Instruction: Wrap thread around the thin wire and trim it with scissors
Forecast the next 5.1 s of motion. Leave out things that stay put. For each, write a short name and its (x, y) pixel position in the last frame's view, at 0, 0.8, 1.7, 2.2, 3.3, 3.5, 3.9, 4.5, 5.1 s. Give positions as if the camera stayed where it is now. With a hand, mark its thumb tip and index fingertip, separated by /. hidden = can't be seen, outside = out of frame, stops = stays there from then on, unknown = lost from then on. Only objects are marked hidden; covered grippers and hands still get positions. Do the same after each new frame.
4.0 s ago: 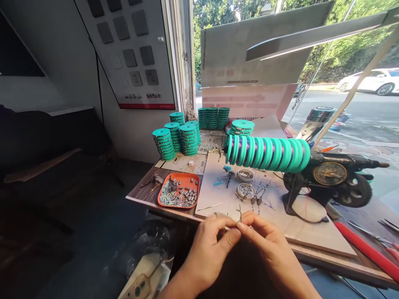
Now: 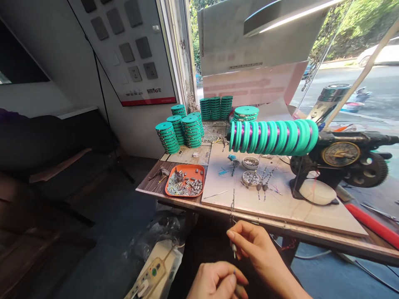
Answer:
thin beaded wire with sinker: (234, 245) (236, 245) (239, 246) (232, 244) (236, 244) (231, 247) (231, 251) (229, 254) (228, 254)
right hand: (226, 230)/(233, 244) (231, 230)/(239, 244) (233, 227)/(239, 241) (241, 258)/(242, 260) (239, 238)/(236, 233) (229, 227)/(228, 232) (228, 232)/(229, 236) stops

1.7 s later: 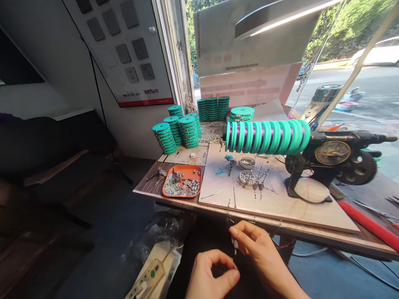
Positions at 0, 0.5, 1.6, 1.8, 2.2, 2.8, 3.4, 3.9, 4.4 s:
thin beaded wire with sinker: (236, 245) (228, 243) (232, 244) (228, 247) (227, 251) (226, 254) (225, 254) (226, 253) (227, 261)
left hand: (236, 272)/(232, 270) (231, 264)/(228, 262) (232, 265)/(234, 271) (227, 272)/(230, 268) (221, 256)/(225, 256) (226, 261)/(230, 263) (225, 268)/(228, 279) (226, 266)/(232, 280) (229, 243)/(237, 266)
right hand: (230, 227)/(235, 240) (237, 257)/(238, 259) (235, 237)/(233, 233) (225, 227)/(224, 232) (225, 232)/(225, 236) (222, 233)/(224, 236) (222, 231)/(224, 236) stops

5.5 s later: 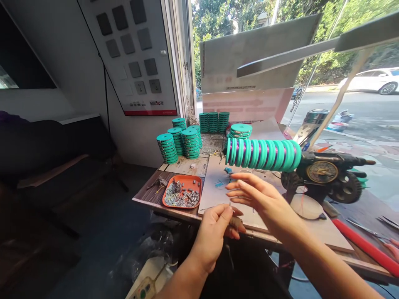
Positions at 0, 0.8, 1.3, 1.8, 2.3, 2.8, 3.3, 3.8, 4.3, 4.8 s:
thin beaded wire with sinker: (230, 218) (230, 224) (229, 232) (230, 235) (229, 239) (228, 241) (228, 243) (227, 243) (226, 240) (226, 237)
left hand: (235, 206)/(243, 215) (233, 225)/(243, 244) (233, 232)/(242, 249) (231, 234)/(240, 251) (231, 240)/(237, 259) (229, 245)/(234, 264) (230, 250)/(233, 269) (227, 253)/(232, 268) (225, 249)/(230, 263) (224, 248)/(229, 258)
right hand: (242, 183)/(237, 181) (227, 176)/(230, 181) (226, 176)/(230, 181) (227, 175)/(230, 181) stops

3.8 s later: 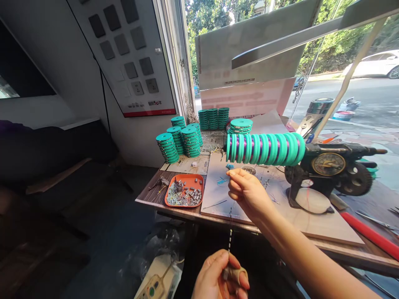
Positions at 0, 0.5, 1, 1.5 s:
left hand: (230, 251)/(236, 266) (229, 247)/(234, 261) (228, 246)/(234, 256) (225, 246)/(229, 257)

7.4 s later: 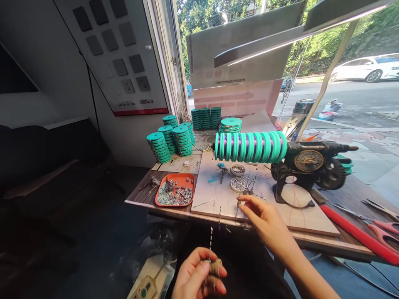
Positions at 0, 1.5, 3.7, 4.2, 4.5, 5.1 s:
pink-handled scissors: (373, 224) (373, 224) hidden (210, 230) (214, 228) (212, 249)
thin beaded wire with sinker: (211, 241) (199, 240) (203, 247) (201, 256) stops
left hand: (214, 258)/(215, 262) (200, 257)/(203, 258) (200, 263)/(205, 267) (202, 267)/(206, 269) (202, 267)/(206, 269) (203, 266)/(207, 274)
right hand: (240, 204)/(236, 201) (202, 224)/(200, 225) unknown

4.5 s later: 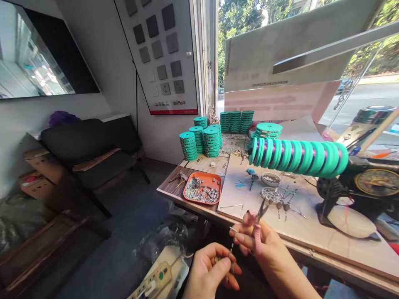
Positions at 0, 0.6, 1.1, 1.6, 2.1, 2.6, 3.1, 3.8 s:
pink-handled scissors: (257, 223) (254, 240) (256, 234) (262, 221) (282, 216) (282, 236) (284, 236) (292, 237)
thin beaded wire with sinker: (232, 248) (232, 249) (233, 249) (236, 243) (251, 223) (247, 225) (248, 225) (252, 223)
left hand: (232, 257)/(234, 262) (235, 257)/(235, 266) (234, 258)/(236, 266) (236, 255)/(238, 262) (255, 229)/(254, 230) (250, 229)/(250, 228) (251, 227)/(254, 230) (253, 228)/(255, 231)
right hand: (234, 235)/(243, 225) (232, 255)/(241, 238) (233, 244)/(243, 233) (237, 231)/(248, 224) (253, 229)/(258, 222) (287, 243)/(286, 241) (294, 244)/(288, 243) (290, 234)/(292, 244)

